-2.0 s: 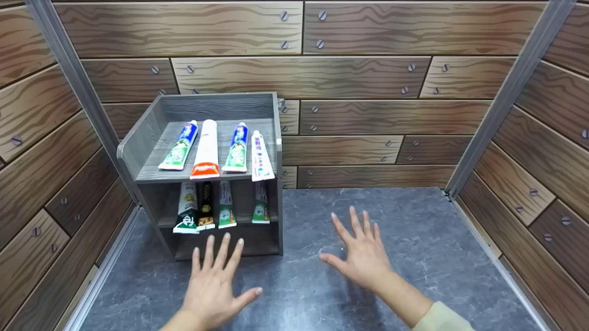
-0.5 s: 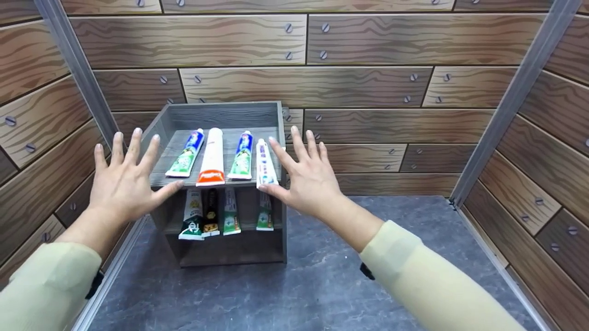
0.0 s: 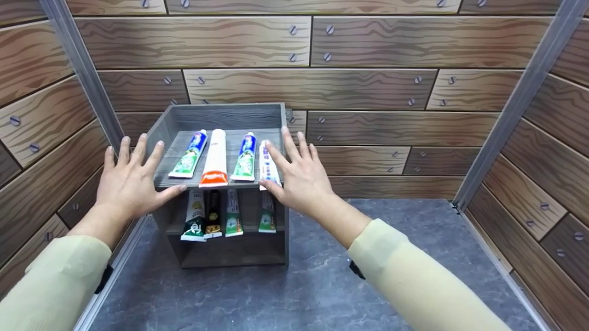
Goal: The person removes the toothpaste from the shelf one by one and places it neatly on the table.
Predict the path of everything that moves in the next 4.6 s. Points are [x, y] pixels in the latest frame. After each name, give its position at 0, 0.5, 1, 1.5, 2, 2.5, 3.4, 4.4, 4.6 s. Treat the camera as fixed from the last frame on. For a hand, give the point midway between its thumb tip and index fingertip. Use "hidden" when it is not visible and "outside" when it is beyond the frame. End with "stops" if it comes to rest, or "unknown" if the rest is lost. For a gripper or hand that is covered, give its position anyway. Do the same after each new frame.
gray wooden shelf unit: [220, 186] [222, 186] [224, 185] [239, 187] [270, 187] [294, 186] [298, 185] stops
left hand: [186, 170] [184, 174] [185, 173] [200, 175] [235, 174] [261, 172] [267, 171] [262, 168] [261, 167]
right hand: [273, 166] [284, 166] [287, 165] [306, 165] [339, 166] [366, 166] [372, 165] stops

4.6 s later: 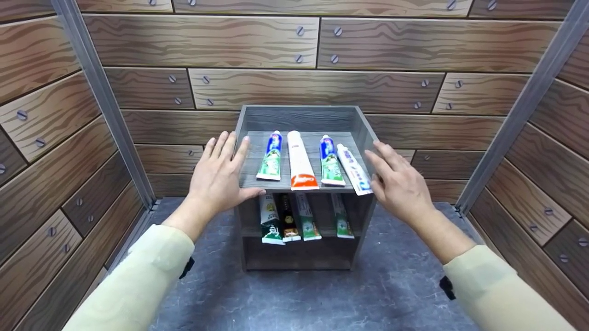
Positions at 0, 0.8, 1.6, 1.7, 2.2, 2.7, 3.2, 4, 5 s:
white toothpaste tube with blue lettering: [353, 170] [353, 170] [353, 170] [355, 169] [355, 169] [349, 169] [350, 168] [358, 185] [356, 188]
right hand: [377, 168] [379, 168] [365, 178] [364, 178] [371, 175] [357, 180] [355, 185] [366, 195] [369, 200]

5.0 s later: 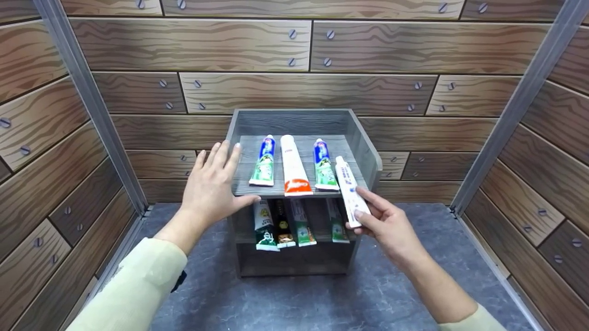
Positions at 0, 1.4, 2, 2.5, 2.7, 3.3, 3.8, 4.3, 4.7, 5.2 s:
white toothpaste tube with blue lettering: [351, 192] [411, 193] [394, 222] [382, 237] [378, 240] [370, 257] [367, 265] stops
right hand: [364, 204] [422, 208] [406, 233] [394, 246] [388, 249] [380, 262] [377, 270] [375, 272] [373, 274] [379, 272]

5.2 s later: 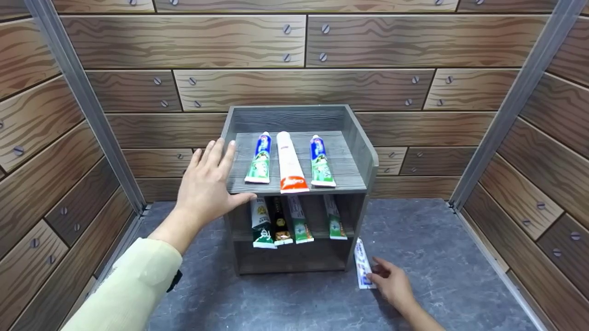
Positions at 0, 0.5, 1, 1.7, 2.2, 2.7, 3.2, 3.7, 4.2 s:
right hand: [378, 268] [387, 245] [373, 216] [347, 176] [340, 163] [336, 161] [329, 165] [324, 165] [329, 165]

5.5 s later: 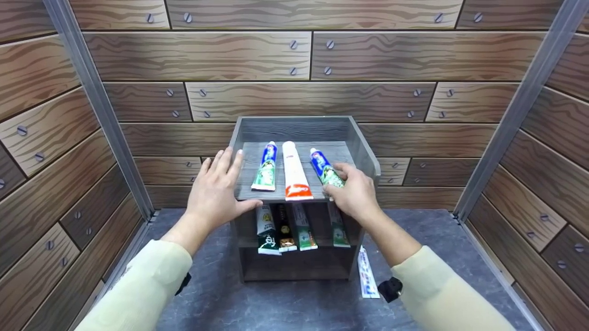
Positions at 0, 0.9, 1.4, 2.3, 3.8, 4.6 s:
blue and green toothpaste tube: [325, 171] [332, 183] [334, 187] [334, 187] [410, 172] [402, 218]
right hand: [337, 180] [343, 193] [347, 196] [351, 196] [426, 184] [418, 227]

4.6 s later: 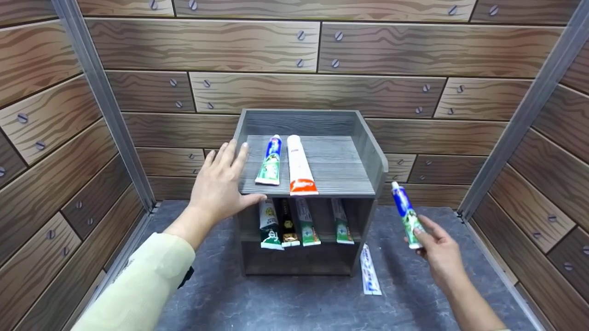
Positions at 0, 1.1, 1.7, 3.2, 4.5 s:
blue and green toothpaste tube: [408, 216] [391, 256] [386, 264] [381, 270] [385, 269]
right hand: [424, 225] [405, 263] [399, 268] [392, 277] [397, 251]

